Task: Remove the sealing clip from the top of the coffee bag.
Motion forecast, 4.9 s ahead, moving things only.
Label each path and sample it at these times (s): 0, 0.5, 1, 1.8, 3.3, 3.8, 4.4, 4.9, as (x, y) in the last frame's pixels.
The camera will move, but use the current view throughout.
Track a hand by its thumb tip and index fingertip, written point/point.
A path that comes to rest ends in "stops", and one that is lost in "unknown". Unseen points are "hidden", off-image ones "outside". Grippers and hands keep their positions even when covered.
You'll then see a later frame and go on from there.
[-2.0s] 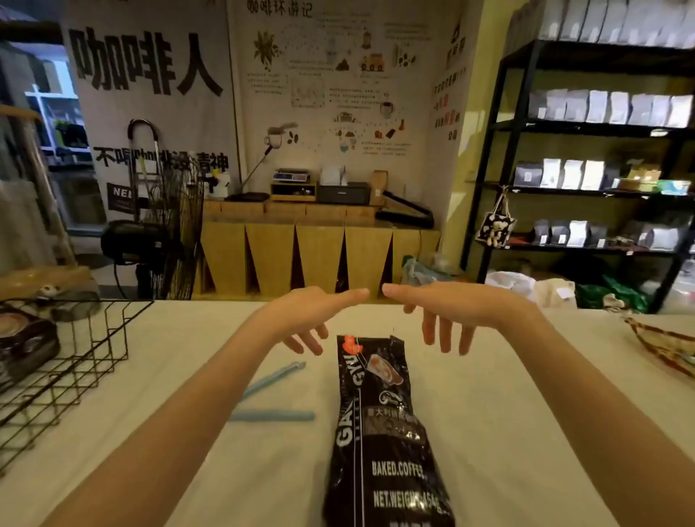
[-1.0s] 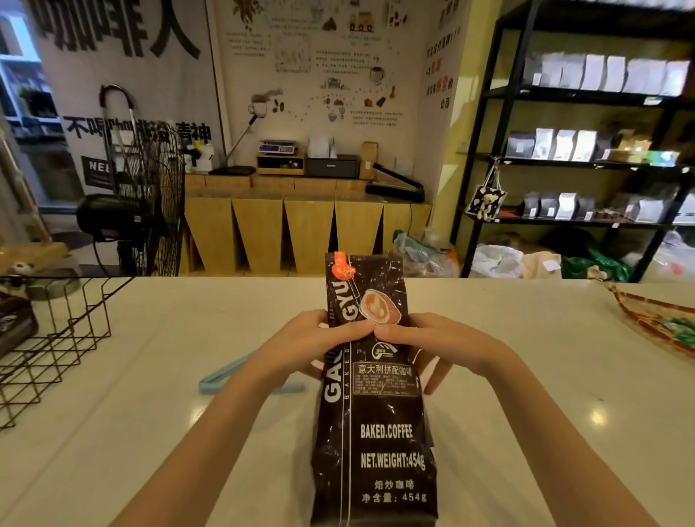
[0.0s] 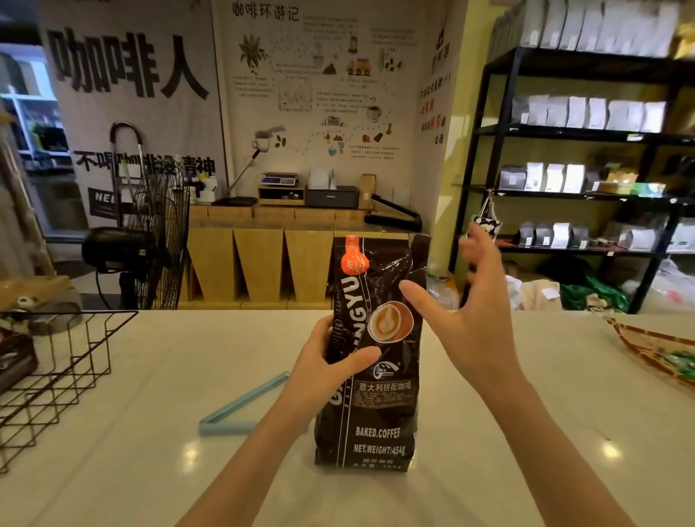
dark brown coffee bag: (372, 354) (370, 359) (372, 361) (375, 363) (388, 377) (389, 386) stops
left hand: (381, 352)/(359, 312) (377, 344)/(357, 311) (362, 353)/(352, 341) (366, 356)/(351, 337) (359, 328)/(365, 321) (373, 345)/(370, 340) (355, 332)/(358, 335) (397, 344)/(368, 303)
right hand: (396, 284)/(460, 221) (338, 290)/(325, 290) (336, 295)/(329, 295) (340, 295)/(341, 290) (343, 274)/(362, 274) (344, 280)/(362, 277) (412, 267)/(427, 244) (389, 334)/(392, 303)

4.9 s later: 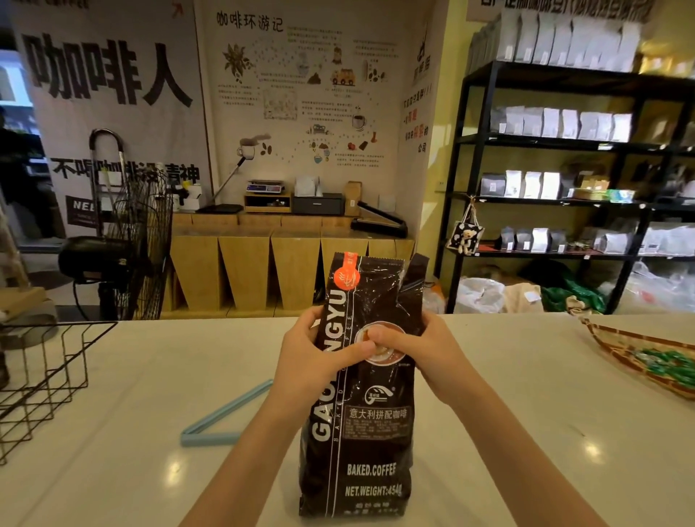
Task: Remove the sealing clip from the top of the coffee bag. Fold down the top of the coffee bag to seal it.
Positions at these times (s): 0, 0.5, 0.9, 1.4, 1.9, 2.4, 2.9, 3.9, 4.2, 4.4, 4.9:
left hand: (376, 348)/(349, 309) (373, 316)/(357, 286) (368, 290)/(351, 275) (341, 264)/(345, 272) (419, 271)/(396, 239) (418, 256)/(395, 265) (408, 242)/(396, 248) (419, 241)/(405, 258) (408, 235)/(390, 257) (412, 244)/(392, 232) (353, 338)/(348, 322)
right hand: (369, 339)/(373, 309) (370, 336)/(369, 315) (366, 330)/(365, 313) (365, 330)/(361, 315) (370, 327)/(363, 312) (386, 379)/(396, 374) (392, 378)/(405, 391) (394, 347)/(379, 334) (386, 342)/(375, 336) (390, 344)/(376, 338) (392, 320)/(377, 318)

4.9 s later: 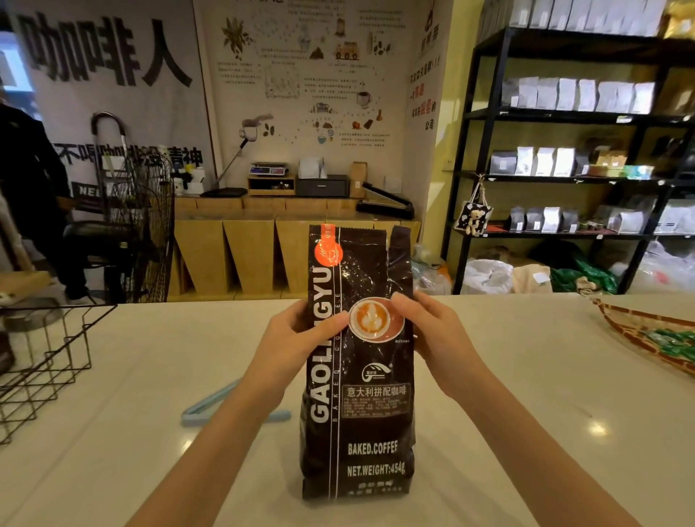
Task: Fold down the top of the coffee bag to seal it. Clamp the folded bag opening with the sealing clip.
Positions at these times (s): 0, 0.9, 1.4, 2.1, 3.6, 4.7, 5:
dark brown coffee bag: (359, 364) (353, 373) (351, 372) (353, 396) stops
light blue sealing clip: (213, 405) (213, 405) (213, 405) (213, 405) (213, 405) (320, 267) (342, 316)
left hand: (350, 318)/(346, 301) (317, 290)/(335, 307) (315, 285)/(296, 238) (336, 301)/(337, 295) (249, 359)/(256, 356) (282, 304)/(295, 287) (312, 307)/(316, 276)
right hand: (391, 298)/(376, 297) (379, 294)/(398, 262) (381, 298)/(382, 260) (383, 306)/(376, 297) (378, 297)/(368, 295) (380, 296)/(369, 298) (379, 297)/(367, 301)

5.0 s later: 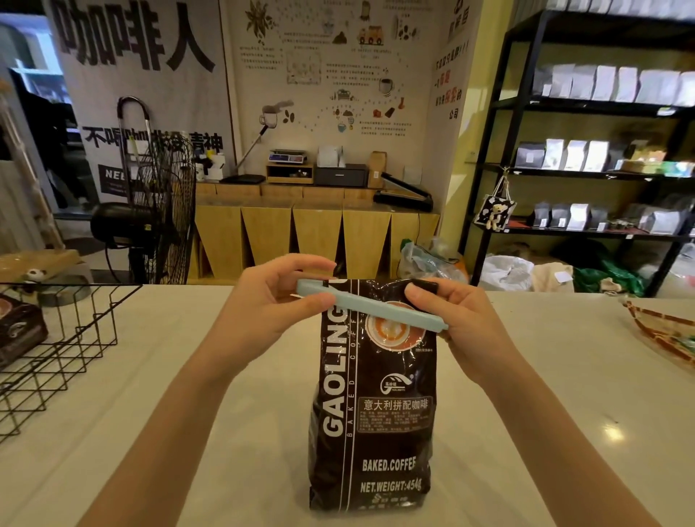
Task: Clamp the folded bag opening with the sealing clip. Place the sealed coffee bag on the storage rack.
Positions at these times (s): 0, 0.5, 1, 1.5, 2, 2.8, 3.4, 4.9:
dark brown coffee bag: (375, 391) (376, 393) (374, 395) (359, 392) (357, 395) (346, 391) (38, 324) outside
light blue sealing clip: (371, 306) (390, 299) (387, 297) (373, 294) (369, 297) (349, 290) outside outside
left hand: (337, 296)/(342, 265) (347, 300)/(348, 278) (353, 298)/(350, 279) (331, 292)/(336, 276) (353, 304)/(347, 284) (330, 335)/(323, 317) outside outside
right hand: (404, 289)/(391, 292) (428, 272)/(410, 293) (427, 294)/(416, 260) (425, 298)/(415, 289) (423, 299)/(418, 293) (389, 311)/(386, 280) (117, 210)/(88, 223) outside

